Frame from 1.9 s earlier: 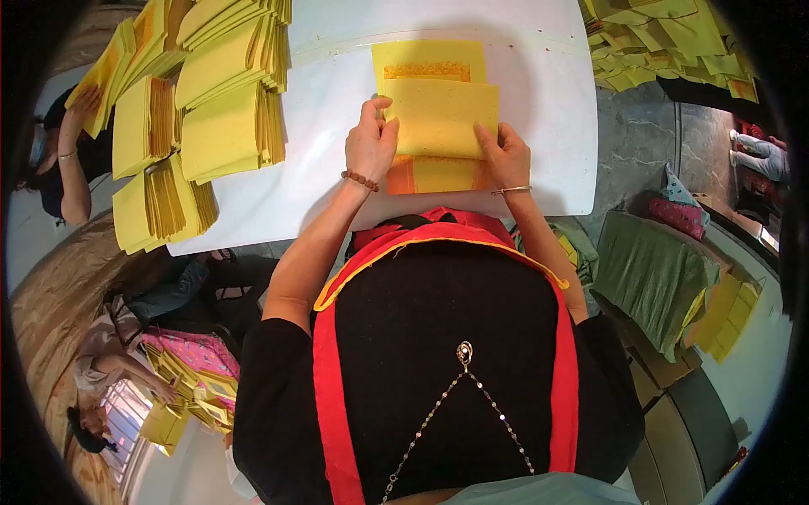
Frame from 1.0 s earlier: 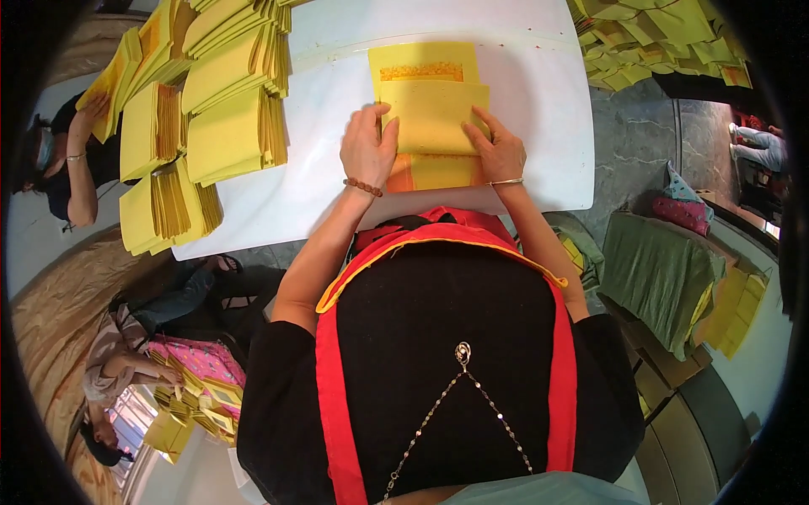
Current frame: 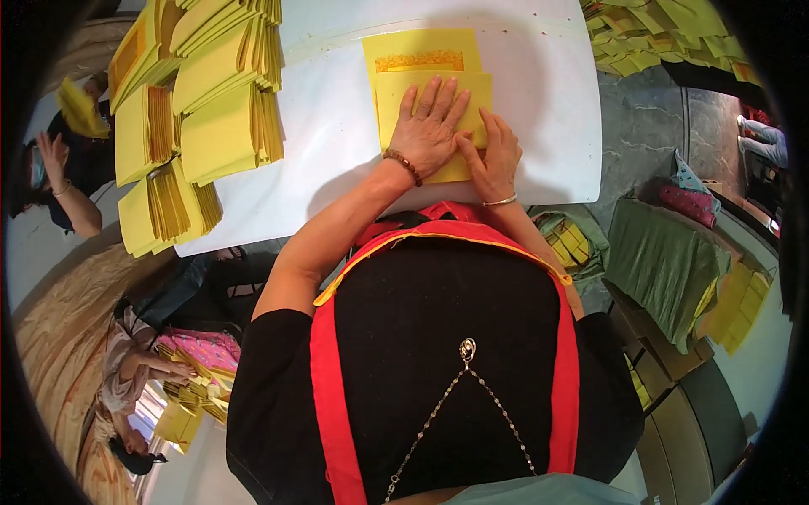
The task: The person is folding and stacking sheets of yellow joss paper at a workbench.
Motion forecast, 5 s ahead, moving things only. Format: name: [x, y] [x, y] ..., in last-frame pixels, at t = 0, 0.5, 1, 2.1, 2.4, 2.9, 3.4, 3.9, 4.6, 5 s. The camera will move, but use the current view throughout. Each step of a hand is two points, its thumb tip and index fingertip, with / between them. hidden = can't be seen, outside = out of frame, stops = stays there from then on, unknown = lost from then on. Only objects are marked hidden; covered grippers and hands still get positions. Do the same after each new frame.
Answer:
folded bundle of yellow joss paper: [435, 111] [437, 111] [435, 113] [434, 106] [438, 119] [439, 104] outside outside outside outside
left hand: [466, 132]/[465, 92] [438, 113]/[427, 69] [411, 94]/[409, 66] [418, 142]/[414, 95] [441, 154]/[452, 130] [442, 121]/[454, 102] outside outside outside unknown
right hand: [462, 139]/[483, 110] [448, 157]/[448, 128] [439, 174]/[437, 134] [450, 157]/[473, 113] [452, 167]/[476, 124] [486, 156]/[522, 121] [510, 161]/[532, 139] unknown

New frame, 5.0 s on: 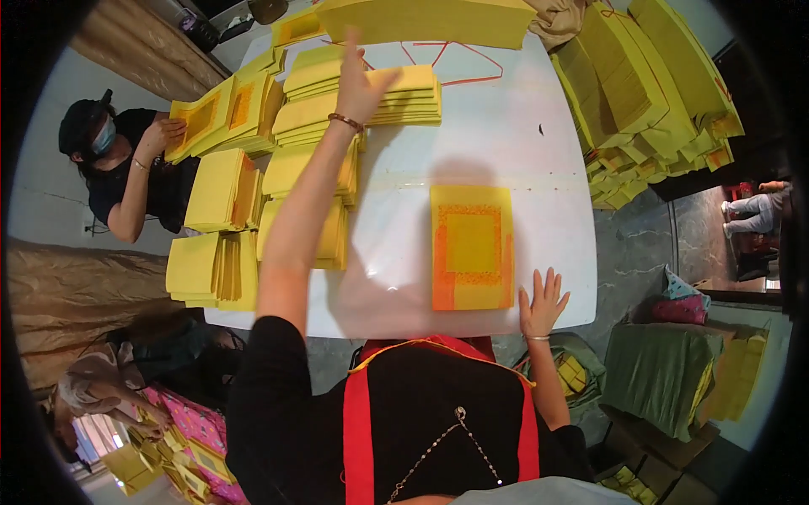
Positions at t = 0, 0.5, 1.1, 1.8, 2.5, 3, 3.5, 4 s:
left hand: [395, 69]/[351, 30] [435, 225]/[414, 192] [417, 288]/[416, 270] [414, 286]/[417, 270] [414, 288]/[420, 273] [409, 285]/[416, 272] [419, 273]/[413, 255] [435, 262]/[425, 239]
right hand: [522, 291]/[539, 272] [522, 286]/[537, 266] [513, 302]/[529, 281] [529, 294]/[533, 280] [526, 289]/[531, 278] [520, 289]/[527, 278] [524, 280]/[529, 270] [499, 241]/[500, 228]

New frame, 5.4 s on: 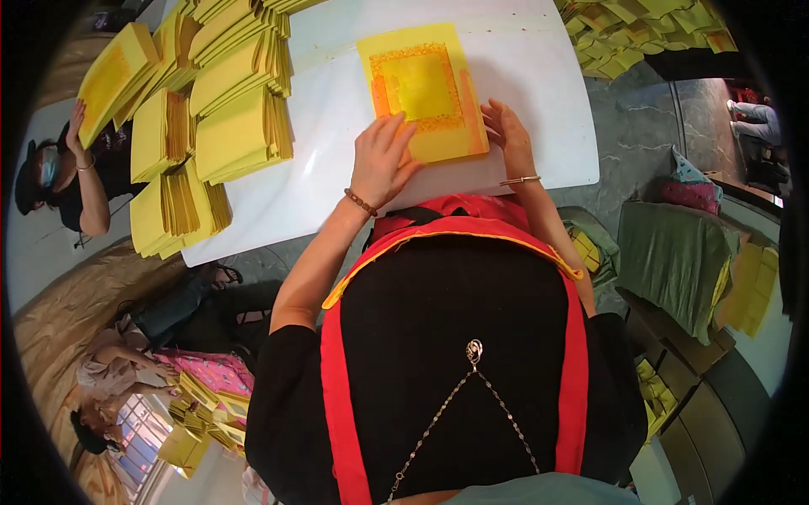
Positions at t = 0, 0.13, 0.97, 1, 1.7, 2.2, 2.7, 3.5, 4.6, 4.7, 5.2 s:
left hand: [410, 156]/[403, 122] [417, 168]/[419, 133] [401, 130]/[401, 132] [401, 128]/[400, 131] [396, 122]/[399, 126] [396, 121]/[401, 126] [395, 119]/[399, 125] [396, 123]/[399, 127] [394, 120]/[402, 127] [390, 114]/[404, 124] [386, 111]/[403, 120]
right hand: [507, 108]/[490, 100] [507, 109]/[488, 102] [490, 132]/[486, 118] [485, 136]/[483, 121] [500, 123]/[484, 111] [498, 121]/[482, 111] [481, 130]/[486, 110] [469, 112]/[470, 87] [466, 114]/[476, 79] [465, 115]/[478, 76] [463, 118]/[459, 86]

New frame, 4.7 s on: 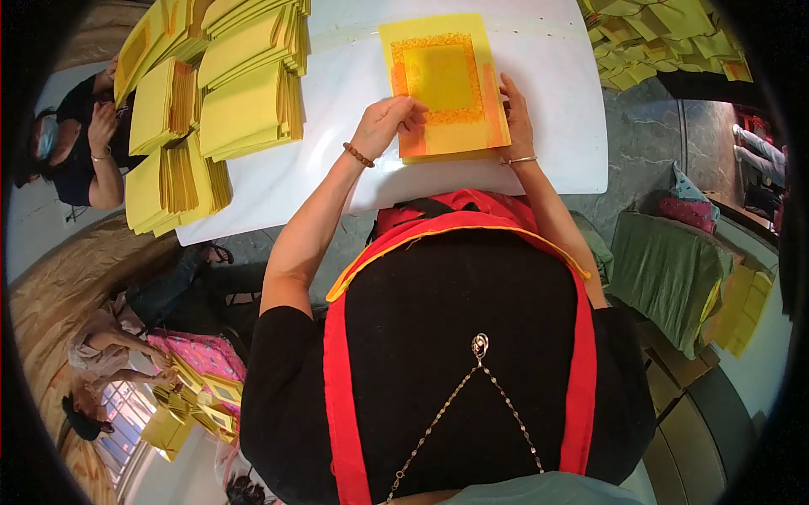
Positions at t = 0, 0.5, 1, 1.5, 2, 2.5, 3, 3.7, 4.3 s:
bundle of yellow joss paper with gold foil: [444, 85] [442, 85] [444, 75] [447, 81] [449, 119] [443, 100] [445, 97] [447, 96] [451, 105]
left hand: [409, 103]/[422, 114] [406, 100]/[421, 111] [392, 103]/[387, 66] [421, 109]/[422, 86] [411, 151]/[421, 138] [407, 118]/[401, 101] [407, 114]/[382, 85] [435, 125]/[428, 86] [471, 141]/[470, 100]
right hand: [483, 112]/[501, 76] [481, 115]/[482, 83] [488, 101]/[481, 90] [492, 101]/[486, 91] [484, 150]/[482, 139] [482, 104]/[483, 100] [480, 103]/[486, 85] [466, 116]/[483, 89] [478, 110]/[488, 91]

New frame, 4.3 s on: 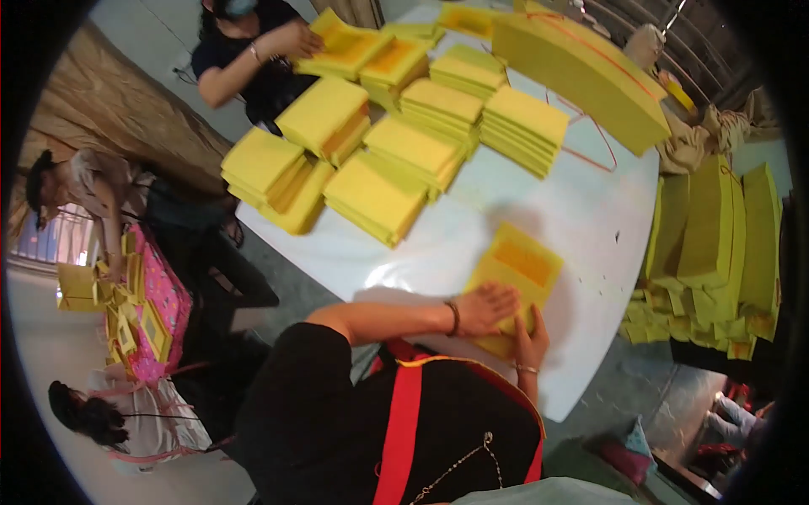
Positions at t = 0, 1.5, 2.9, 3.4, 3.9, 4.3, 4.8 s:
bundle of yellow joss paper with gold foil: [503, 299] [506, 291] [504, 296] [545, 232] [530, 116] stops
left hand: [498, 332]/[517, 303] [488, 325]/[508, 305] [486, 313]/[515, 298] [522, 227]/[529, 216] [505, 121]/[533, 114] [521, 152]/[525, 117] [519, 145]/[537, 118]
right hand: [518, 316]/[533, 305] [492, 304]/[521, 287] [538, 322]/[557, 310] [539, 327]/[552, 316] [537, 336]/[547, 324] unknown

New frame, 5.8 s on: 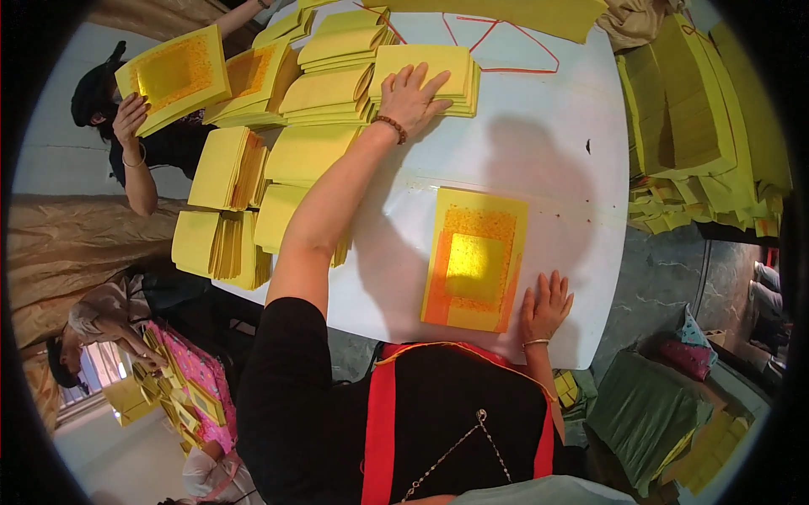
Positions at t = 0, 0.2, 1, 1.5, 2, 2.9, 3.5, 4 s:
left hand: [446, 101]/[446, 74] [443, 96]/[443, 65] [457, 178]/[464, 152] [458, 329]/[477, 309] [460, 316]/[473, 301] [463, 280]/[462, 282] stops
right hand: [532, 292]/[543, 276] [530, 292]/[543, 275] [534, 285]/[546, 269] [534, 285]/[541, 269] [529, 284]/[522, 266] [494, 300]/[512, 269] stops

